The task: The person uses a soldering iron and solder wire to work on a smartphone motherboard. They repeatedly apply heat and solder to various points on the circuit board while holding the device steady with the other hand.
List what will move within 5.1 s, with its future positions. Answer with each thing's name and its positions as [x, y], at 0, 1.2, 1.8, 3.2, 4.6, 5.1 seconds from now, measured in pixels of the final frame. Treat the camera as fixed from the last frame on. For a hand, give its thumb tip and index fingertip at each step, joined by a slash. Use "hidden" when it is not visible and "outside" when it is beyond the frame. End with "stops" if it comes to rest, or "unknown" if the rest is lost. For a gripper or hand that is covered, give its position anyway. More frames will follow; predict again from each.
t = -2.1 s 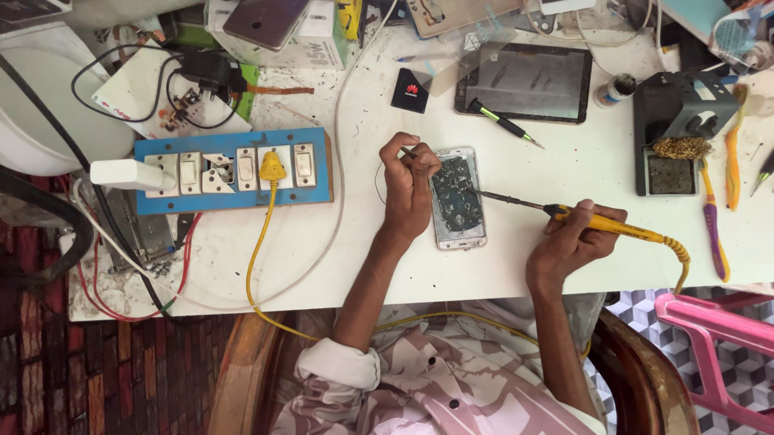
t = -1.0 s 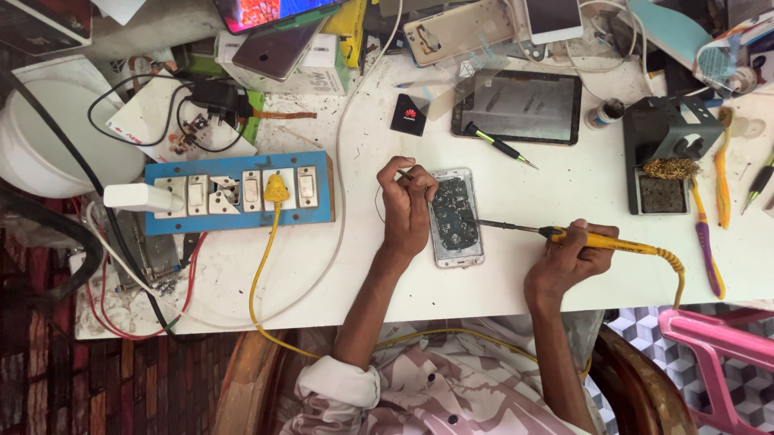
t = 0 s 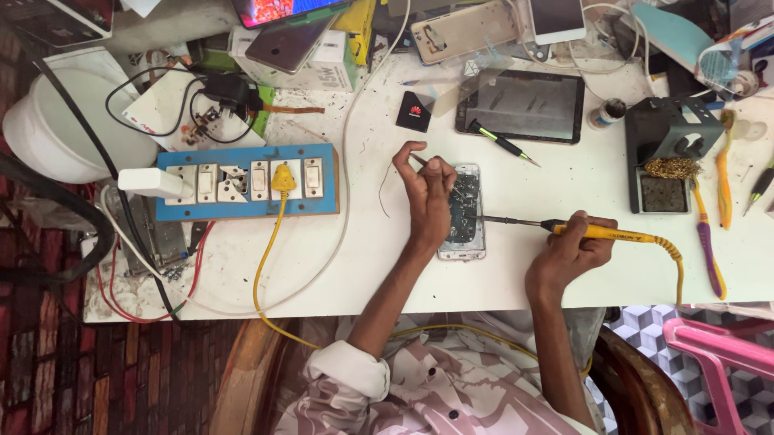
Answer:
thin metal tweezers: [422, 162] [408, 157] [433, 175] [429, 173] [438, 171] [439, 170]
left hand: [434, 159]/[430, 146] [424, 159]/[414, 135] [443, 176]/[438, 160] [446, 174]/[438, 159] [453, 172]/[443, 159] [453, 171]/[442, 158]

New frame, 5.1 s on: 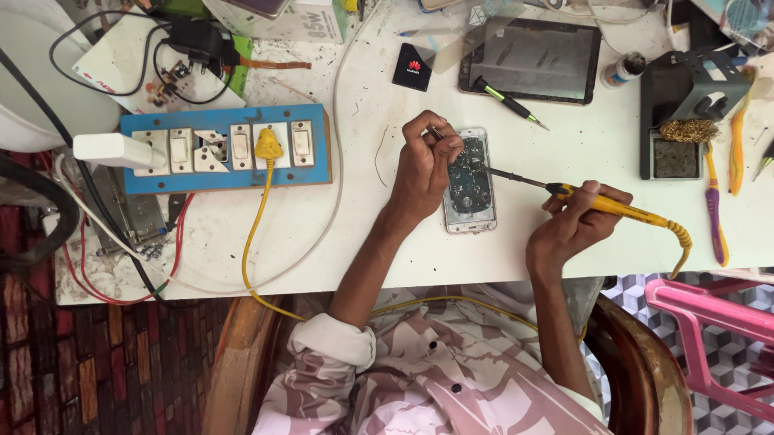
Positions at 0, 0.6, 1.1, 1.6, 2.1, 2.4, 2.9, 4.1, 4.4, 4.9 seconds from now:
right hand: [596, 184]/[587, 190] [596, 182]/[585, 188] [598, 181]/[582, 191] [601, 178]/[583, 187] [592, 185]/[586, 186] [600, 189]/[592, 191] [606, 184]/[598, 185] [602, 181]/[597, 177] [599, 177]/[584, 182] [600, 181]/[585, 183]

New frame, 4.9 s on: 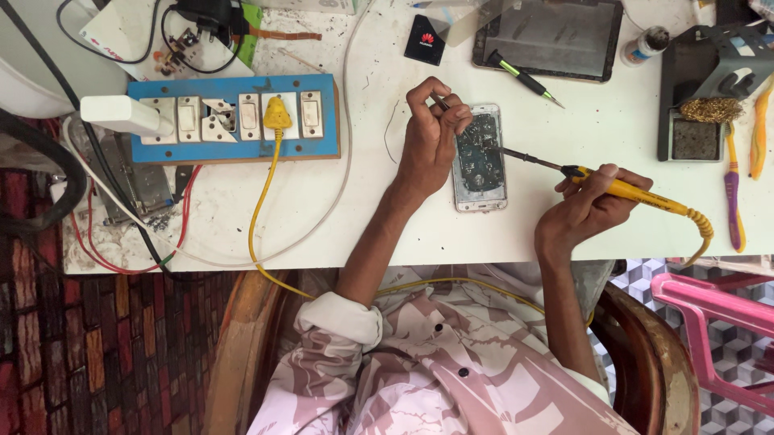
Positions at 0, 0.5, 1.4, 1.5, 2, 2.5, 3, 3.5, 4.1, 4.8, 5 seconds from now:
left hand: [459, 106]/[449, 91] [465, 109]/[451, 98] [448, 114]/[439, 103] [447, 113]/[437, 102] [450, 111]/[439, 100] [449, 109]/[438, 97] [446, 107]/[436, 95] [449, 108]/[441, 95] stops
right hand: [614, 165]/[598, 167] [615, 165]/[606, 168] [605, 170]/[596, 173] [605, 168]/[595, 173] [610, 170]/[600, 173] [611, 157]/[599, 167] [612, 155]/[597, 164] [614, 158]/[599, 168] [622, 157]/[607, 164] [618, 163]/[611, 157] [620, 165]/[611, 158]

